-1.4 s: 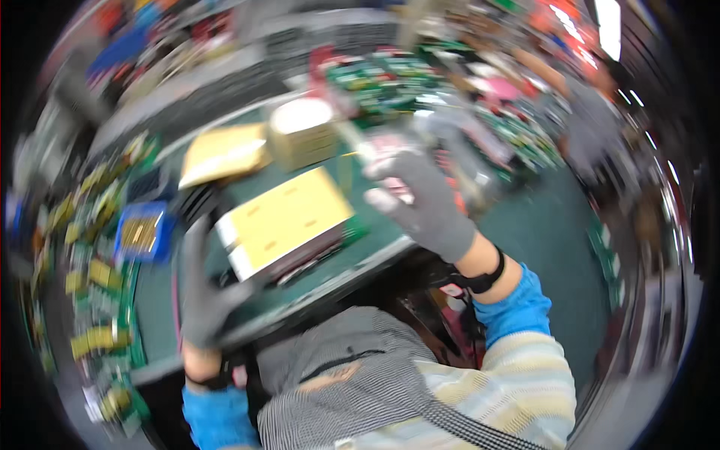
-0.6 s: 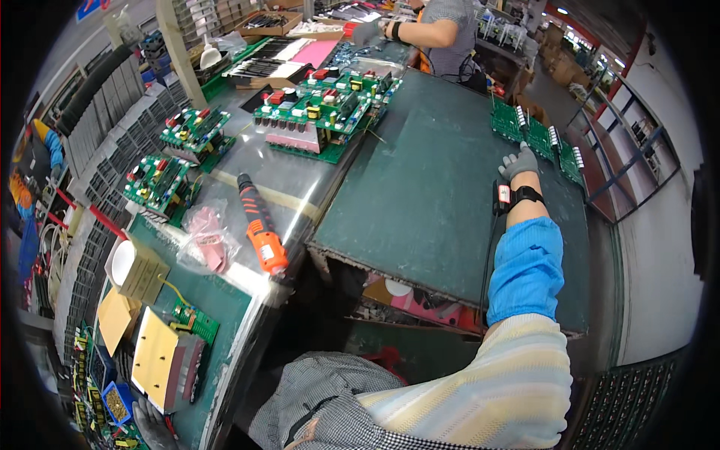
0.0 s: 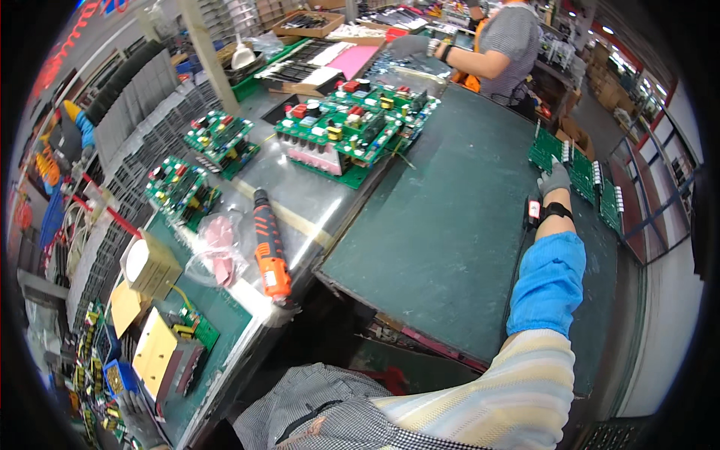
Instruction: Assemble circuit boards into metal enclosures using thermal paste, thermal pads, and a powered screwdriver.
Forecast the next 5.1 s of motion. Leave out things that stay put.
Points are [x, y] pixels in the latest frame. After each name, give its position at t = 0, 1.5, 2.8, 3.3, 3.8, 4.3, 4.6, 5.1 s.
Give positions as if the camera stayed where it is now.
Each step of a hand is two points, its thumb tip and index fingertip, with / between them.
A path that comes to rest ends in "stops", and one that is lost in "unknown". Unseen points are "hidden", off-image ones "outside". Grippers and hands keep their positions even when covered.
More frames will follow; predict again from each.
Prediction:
green circuit board with red capacitors: [549, 151] [338, 302] [190, 200] [144, 341] [151, 359] [150, 357] [151, 356] [141, 363]
left hand: [119, 404]/[118, 393] [295, 325]/[329, 298] [190, 403]/[135, 359] [192, 403]/[141, 360] [193, 402]/[140, 363] [195, 405]/[141, 364] [177, 398]/[124, 344] [189, 398]/[138, 347]
right hand: [555, 155]/[551, 159] [375, 336]/[367, 315] [258, 219]/[241, 212] [184, 341]/[132, 291] [196, 339]/[147, 314] [194, 336]/[152, 317] [195, 336]/[155, 316] [200, 362]/[148, 316]

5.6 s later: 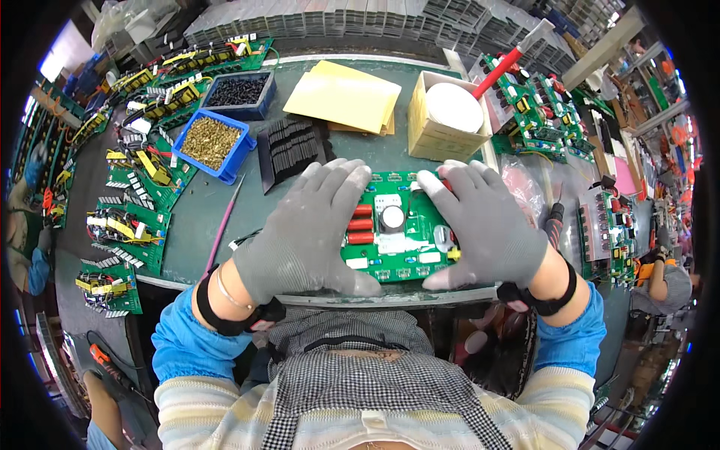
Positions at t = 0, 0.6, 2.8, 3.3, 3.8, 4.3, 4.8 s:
green circuit board with red capacitors: [396, 225] [392, 222] [370, 226] [367, 233] [359, 230] [352, 234] [349, 233]
red and black wires with white connectors: [242, 241] hidden [270, 214] [308, 238] hidden hidden hidden
left hand: [371, 288]/[362, 169] [363, 273]/[361, 168] [243, 214]/[264, 170] [301, 231]/[303, 212] [312, 213]/[296, 229] [323, 195]/[308, 210] [320, 193]/[305, 208]
right hand: [433, 274]/[430, 175] [430, 270]/[428, 165] [390, 268]/[366, 194] [388, 268]/[365, 198] [379, 263]/[363, 203] [378, 271]/[362, 203] [373, 273]/[368, 205]

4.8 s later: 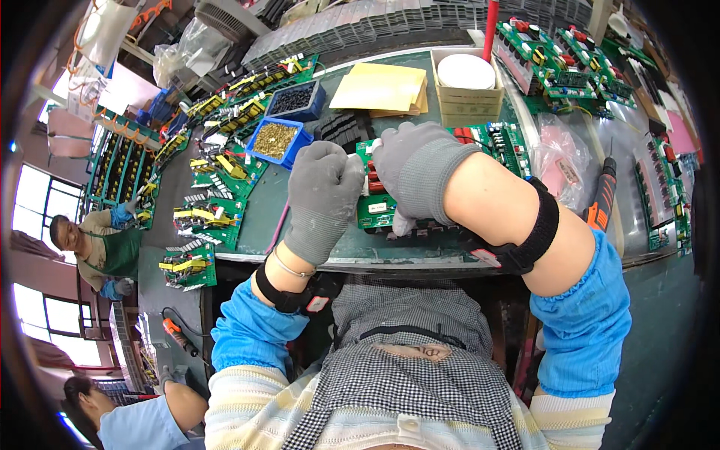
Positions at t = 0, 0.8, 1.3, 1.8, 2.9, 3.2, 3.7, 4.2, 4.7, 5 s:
green circuit board with red capacitors: [385, 193] [398, 189] [390, 193] [388, 194] [397, 186] [395, 187] [408, 184] [414, 182] stops
red and black wires with white connectors: hidden [350, 177] [370, 176] hidden hidden [363, 175] [341, 186] [346, 184] [359, 184] [367, 185]
left hand: [353, 159]/[344, 174] [360, 172]/[355, 159] [354, 193]/[349, 179] [349, 198]/[348, 179] [367, 188]/[357, 177] [360, 186]/[355, 180] [325, 201]/[331, 168] [344, 199]/[345, 185] [353, 204]/[356, 191] [362, 213]/[363, 193]
right hand: [407, 230]/[402, 169] [402, 216]/[386, 150] [398, 224]/[382, 155] [397, 219]/[385, 151] [400, 221]/[381, 147] [396, 220]/[377, 145] [408, 219]/[386, 145] [416, 228]/[390, 149] stops

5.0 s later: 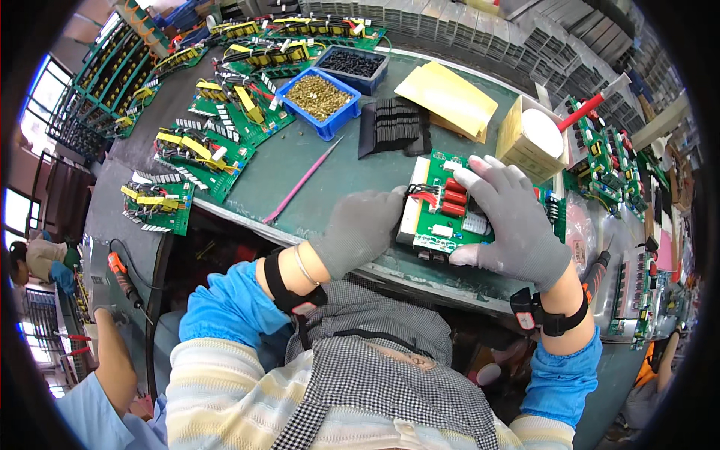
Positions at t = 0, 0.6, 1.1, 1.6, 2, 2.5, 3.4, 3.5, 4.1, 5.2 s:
green circuit board with red capacitors: [472, 214] [474, 209] [474, 213] [475, 212] [476, 210] [476, 213] [490, 211] stops
orange and black electric screwdriver: [594, 277] [594, 277] [594, 277] [594, 277] [594, 277] [594, 277] [594, 277] [594, 277] [578, 299] [559, 404]
left hand: [389, 214]/[397, 193] [397, 196]/[400, 184] [391, 221]/[404, 188] [355, 184]/[364, 151] [290, 135]/[285, 133] [304, 128]/[300, 126] [273, 138]/[285, 129] [269, 141]/[280, 130] [334, 151]/[352, 137] [397, 257]/[402, 244]
right hand: [458, 253]/[465, 171] [458, 254]/[466, 172] [458, 257]/[468, 174] [462, 261]/[470, 170] [460, 258]/[471, 171] [460, 258]/[472, 173] [562, 253]/[585, 201] [582, 246]/[601, 204] [587, 286]/[587, 271] [604, 425]/[679, 245]

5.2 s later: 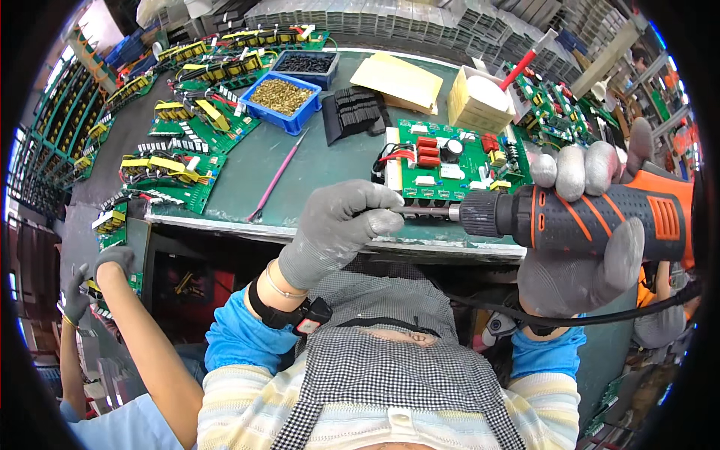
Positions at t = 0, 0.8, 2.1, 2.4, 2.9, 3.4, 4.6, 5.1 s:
orange and black electric screwdriver: [591, 218] [597, 173] [603, 196] [601, 188] [597, 187] [591, 180] [473, 9] [462, 3]
black insulating sheet piece: hidden hidden [318, 156] [362, 161] [375, 166] [379, 164] stops
left hand: [391, 219]/[392, 207] [355, 174]/[328, 119] [319, 162]/[300, 160] [365, 135]/[360, 154] [377, 141]/[374, 159] [387, 140]/[385, 162] [385, 145]/[388, 154] [382, 148]/[388, 155]
right hand: [635, 242]/[618, 115] [628, 174]/[608, 120] [630, 208]/[618, 132] [636, 202]/[621, 123] [632, 199]/[618, 121] [628, 193]/[609, 113] [430, 33]/outside [411, 33]/[417, 22]

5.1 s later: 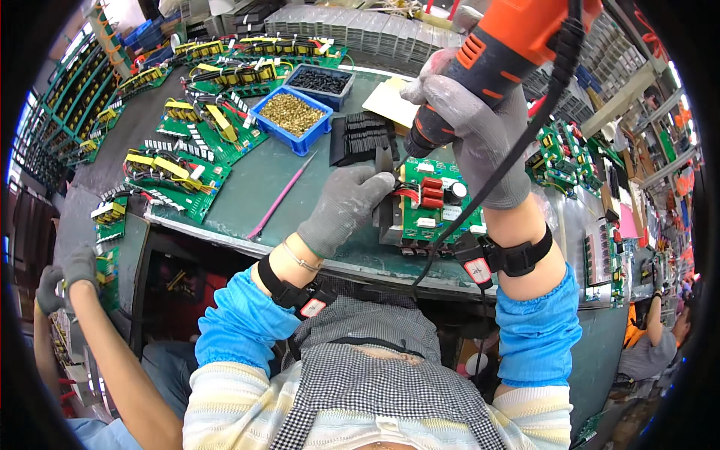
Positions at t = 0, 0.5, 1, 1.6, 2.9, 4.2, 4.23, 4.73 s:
orange and black electric screwdriver: [489, 65] [505, 72] [482, 60] [539, 89] [471, 49] [570, 170] [570, 172] [573, 175]
black insulating sheet piece: [386, 196] [384, 195] [384, 193] [384, 194] [385, 196] [384, 175] stops
left hand: [385, 180]/[390, 187] [386, 177]/[387, 189] [388, 179]/[387, 191] [385, 179]/[378, 195] [385, 182]/[381, 197] [374, 218]/[366, 164] [375, 218]/[365, 163] [384, 216]/[375, 158]
right hand: [429, 83]/[437, 67] [444, 83]/[455, 76] [426, 81]/[432, 77] [493, 99]/[505, 35] [431, 61]/[428, 51] [618, 170]/[575, 73] [620, 174]/[578, 76] [615, 171]/[590, 105]

